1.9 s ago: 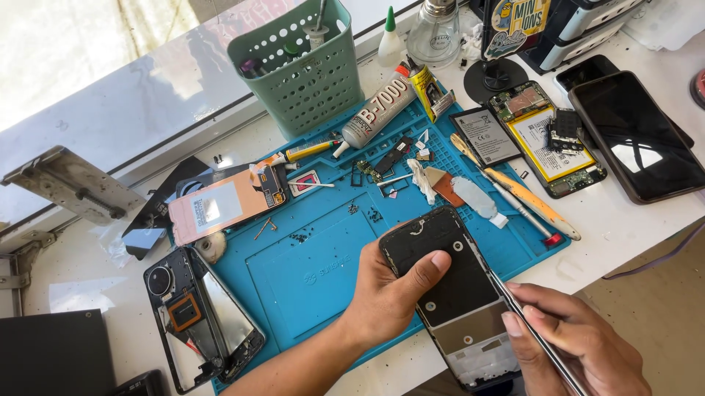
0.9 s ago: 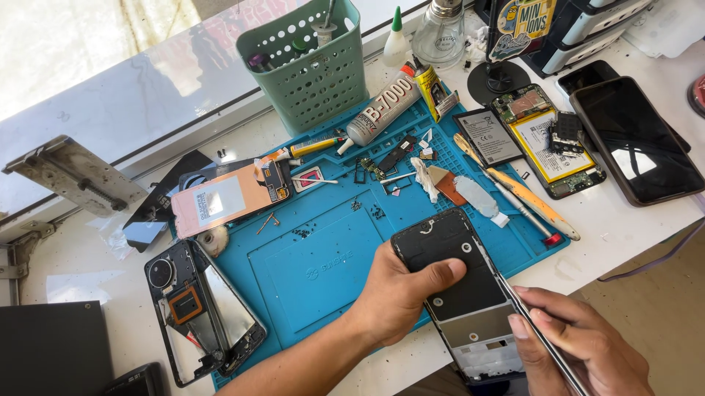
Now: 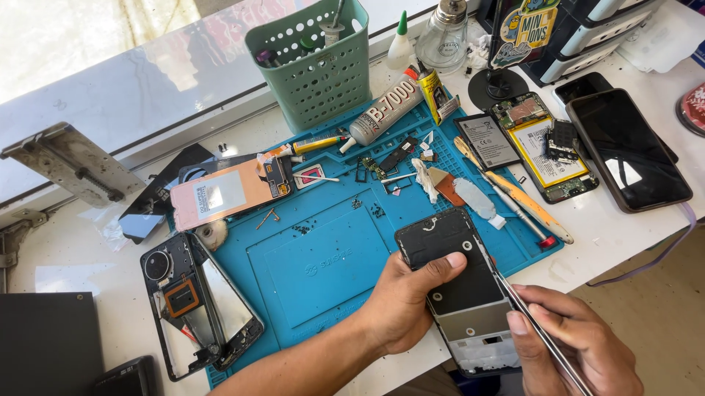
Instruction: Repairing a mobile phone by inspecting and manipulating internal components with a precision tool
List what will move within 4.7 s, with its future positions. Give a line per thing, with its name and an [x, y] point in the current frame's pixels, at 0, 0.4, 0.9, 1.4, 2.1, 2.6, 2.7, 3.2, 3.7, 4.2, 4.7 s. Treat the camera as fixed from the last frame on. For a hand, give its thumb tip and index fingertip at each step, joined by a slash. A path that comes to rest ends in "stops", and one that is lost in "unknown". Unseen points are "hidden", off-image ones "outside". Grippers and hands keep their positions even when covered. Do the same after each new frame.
black and silver phone frame: [463, 295] [455, 290] [446, 281] [445, 282] [453, 293] stops
metal tweezers: [544, 338] [543, 338] [536, 342] [535, 343] [539, 342] [555, 352] [553, 352] [557, 354] [550, 333] [553, 337] [557, 347]
left hand: [462, 256]/[466, 243] [455, 251]/[458, 242] [444, 242]/[449, 230] [441, 241]/[445, 232] [452, 252]/[456, 252] [452, 251]/[459, 243] [450, 251]/[457, 242] [455, 255]/[461, 247] [448, 249]/[454, 238] [454, 252]/[459, 244] [453, 252]/[459, 242]
right hand: [511, 309]/[529, 316] [521, 316]/[526, 314] [507, 313]/[512, 314] [505, 313]/[513, 317] [494, 299]/[500, 291] [509, 315]/[513, 308] [506, 313]/[510, 306] [502, 301]/[510, 307] [491, 289]/[502, 295] [500, 290]/[510, 291] [500, 295]/[508, 301]

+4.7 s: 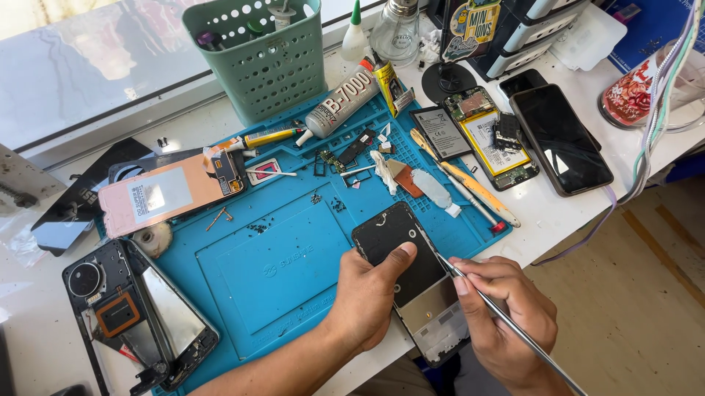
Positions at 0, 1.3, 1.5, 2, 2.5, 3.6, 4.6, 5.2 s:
metal tweezers: [511, 326] [594, 333] [600, 324] [619, 330] [491, 255] [565, 276] [516, 271] [577, 342]
left hand: [412, 242]/[418, 231] [419, 247]/[424, 246] [419, 246]/[425, 240] [422, 243]/[428, 234] [423, 247]/[424, 262] [416, 246]/[427, 238] [416, 247]/[417, 256] [410, 241]/[415, 231]
right hand: [459, 280]/[466, 286] [510, 285]/[512, 274] [518, 282]/[499, 270] [520, 291]/[507, 271] [442, 281]/[454, 270] [507, 273]/[487, 274] [489, 276]/[483, 297] [493, 313]/[499, 304]

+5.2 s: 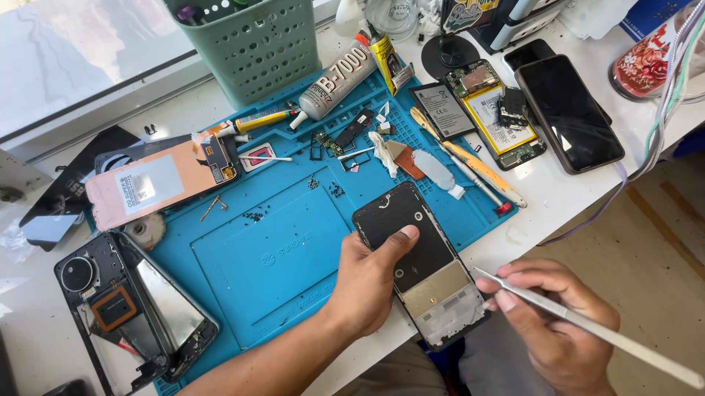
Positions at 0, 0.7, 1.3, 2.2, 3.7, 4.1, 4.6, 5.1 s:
black and silver phone frame: [420, 265] [420, 265] [422, 270] [423, 275] [437, 286] stops
metal tweezers: [590, 327] [541, 329] [520, 322] [535, 321] [561, 312] [545, 319] [537, 317] [533, 317]
left hand: [413, 225]/[418, 215] [413, 227]/[422, 210] [419, 231]/[426, 229] [422, 235]/[428, 240] [437, 246]/[449, 244] [436, 244]/[449, 248] [435, 245]/[450, 242] [436, 242]/[448, 243]
right hand: [501, 298]/[507, 289] [480, 285]/[494, 287] [463, 270]/[477, 274] [465, 265]/[479, 270] [488, 277]/[493, 263] [479, 271]/[490, 272] stops

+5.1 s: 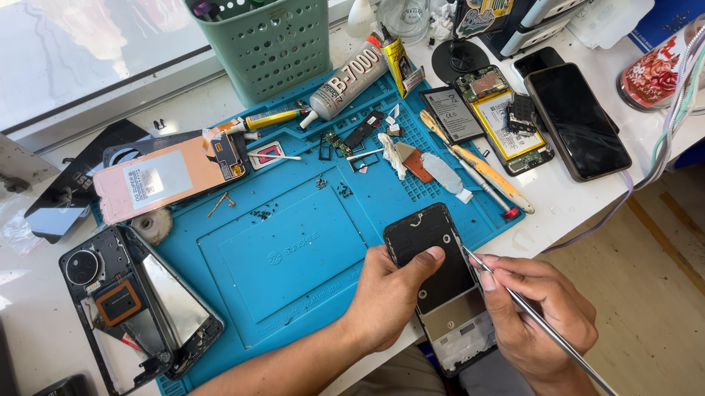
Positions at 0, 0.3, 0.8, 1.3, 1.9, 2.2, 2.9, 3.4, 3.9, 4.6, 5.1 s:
black and silver phone frame: [442, 287] [437, 285] [435, 287] [432, 278] [434, 281] [434, 282] [438, 290] [439, 291] [442, 293] [447, 308] [427, 303]
metal tweezers: [539, 320] [517, 314] [514, 307] [519, 308] [518, 309] [519, 308] [517, 306] [522, 306] [535, 309] [544, 313] [526, 315]
left hand: [442, 244]/[454, 245] [436, 241]/[450, 242] [435, 242]/[447, 245] [428, 236]/[437, 241] [431, 237]/[444, 236] [432, 238]/[445, 233] [439, 246]/[440, 261] [437, 245]/[443, 254] [442, 248]/[446, 258] [448, 255]/[459, 256] [381, 216]/[448, 206]
right hand: [486, 272]/[498, 277] [471, 265]/[483, 275] [461, 256]/[473, 265] [471, 262]/[480, 270] [471, 264]/[486, 275] [471, 266]/[486, 275] [463, 252]/[478, 262] [467, 257]/[478, 267] [473, 258]/[484, 267] [483, 261]/[497, 270] [479, 274]/[492, 276]

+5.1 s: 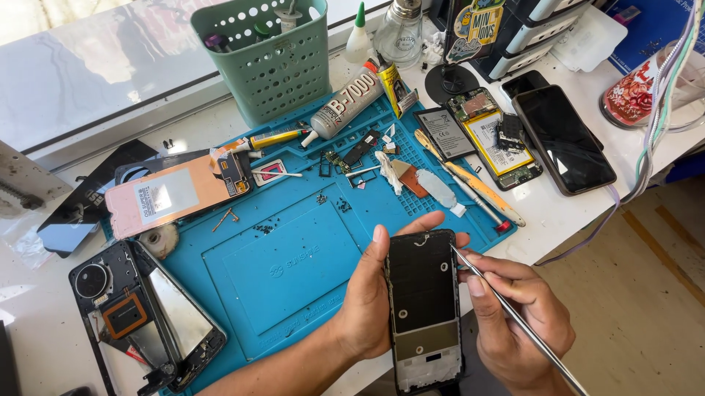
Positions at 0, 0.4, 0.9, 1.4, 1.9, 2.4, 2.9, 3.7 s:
metal tweezers: [519, 320] [516, 320] [513, 320] [527, 326] [540, 310] [531, 313] [538, 312] [535, 306]
left hand: [380, 227]/[443, 218] [381, 227]/[441, 221] [385, 235]/[441, 228] [384, 234]/[439, 232] [389, 228]/[447, 234] [386, 229]/[443, 231] [390, 229]/[448, 235] [393, 227]/[449, 241]

